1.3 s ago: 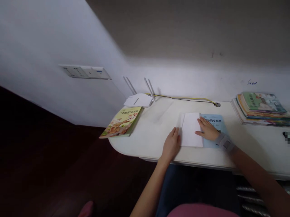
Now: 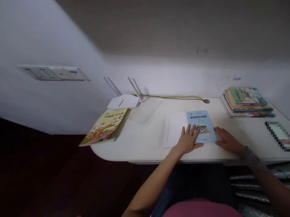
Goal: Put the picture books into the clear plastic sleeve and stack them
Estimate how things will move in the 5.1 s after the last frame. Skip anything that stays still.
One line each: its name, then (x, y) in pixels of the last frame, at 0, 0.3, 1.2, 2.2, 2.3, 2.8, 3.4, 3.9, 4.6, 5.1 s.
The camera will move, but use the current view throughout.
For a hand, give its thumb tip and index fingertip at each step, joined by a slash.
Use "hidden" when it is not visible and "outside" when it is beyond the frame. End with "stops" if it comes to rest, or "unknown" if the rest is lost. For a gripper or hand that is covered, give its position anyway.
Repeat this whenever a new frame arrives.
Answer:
blue picture book: (189, 128) (188, 128) (185, 129) (184, 129) (184, 130) (185, 130) (185, 128) (184, 129) (179, 131) (182, 130)
clear plastic book sleeve: (188, 128) (187, 129) (184, 130) (183, 130) (183, 131) (183, 132) (182, 131) (183, 132) (181, 132) (184, 131)

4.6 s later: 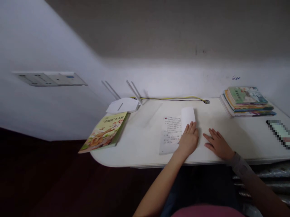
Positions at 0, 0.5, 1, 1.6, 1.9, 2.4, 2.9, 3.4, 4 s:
left hand: (197, 136)/(198, 130) (202, 133)/(202, 128) (207, 133)/(204, 128) (202, 121)/(196, 119) (201, 122)/(196, 120) (208, 139)/(203, 128) (206, 143)/(206, 132) (199, 143)/(202, 141) (201, 144)/(205, 131)
right hand: (206, 144)/(204, 134) (207, 145)/(206, 133) (206, 146)/(207, 132) (206, 146)/(206, 133) (205, 146)/(206, 133) (206, 146)/(206, 132) (208, 146)/(206, 132) (209, 145)/(206, 134) (210, 145)/(208, 131)

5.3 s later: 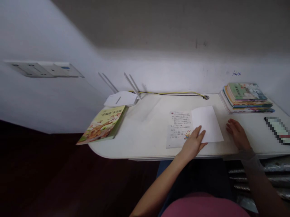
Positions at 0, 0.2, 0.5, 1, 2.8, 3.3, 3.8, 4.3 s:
blue picture book: (193, 127) (193, 126) (180, 127) (180, 129) (244, 92) (242, 90) (246, 90) (246, 90)
clear plastic book sleeve: (193, 127) (193, 127) (180, 127) (180, 129) (244, 92) (242, 90) (246, 90) (246, 90)
left hand: (206, 144)/(206, 131) (202, 143)/(200, 129) (164, 126)/(165, 123) (163, 124)/(165, 124) unknown

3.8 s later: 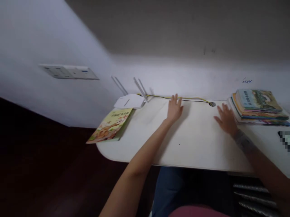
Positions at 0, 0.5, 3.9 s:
yellow picture book: (111, 125) (111, 125) (205, 129)
clear plastic book sleeve: (150, 112) (147, 115) (178, 133)
left hand: (182, 107)/(182, 99) (151, 121)/(151, 123) (166, 140)/(165, 133)
right hand: (216, 117)/(219, 107) (203, 133)/(204, 124) (211, 138)/(214, 128)

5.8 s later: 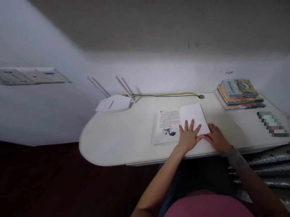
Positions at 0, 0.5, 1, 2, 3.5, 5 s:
yellow picture book: (181, 124) (174, 127) (177, 126) (181, 128) (189, 125) (198, 123)
clear plastic book sleeve: (181, 125) (182, 127) (181, 128) (182, 128) (182, 127) (172, 132)
left hand: (204, 136)/(201, 124) (198, 136)/(194, 126) (203, 138)/(198, 126) (207, 141)/(202, 128) (164, 132)/(159, 124) (153, 138)/(152, 140)
right hand: (205, 137)/(204, 135) (204, 139)/(204, 128) (203, 139)/(205, 126) (203, 138)/(205, 126) (182, 139)/(182, 126) (210, 126)/(208, 120)

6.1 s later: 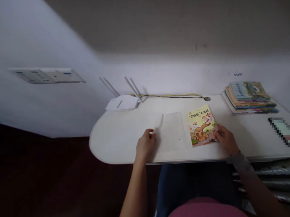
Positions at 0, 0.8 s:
left hand: (154, 134)/(154, 131) (170, 136)/(168, 128)
right hand: (216, 132)/(216, 125) (184, 132)/(181, 129)

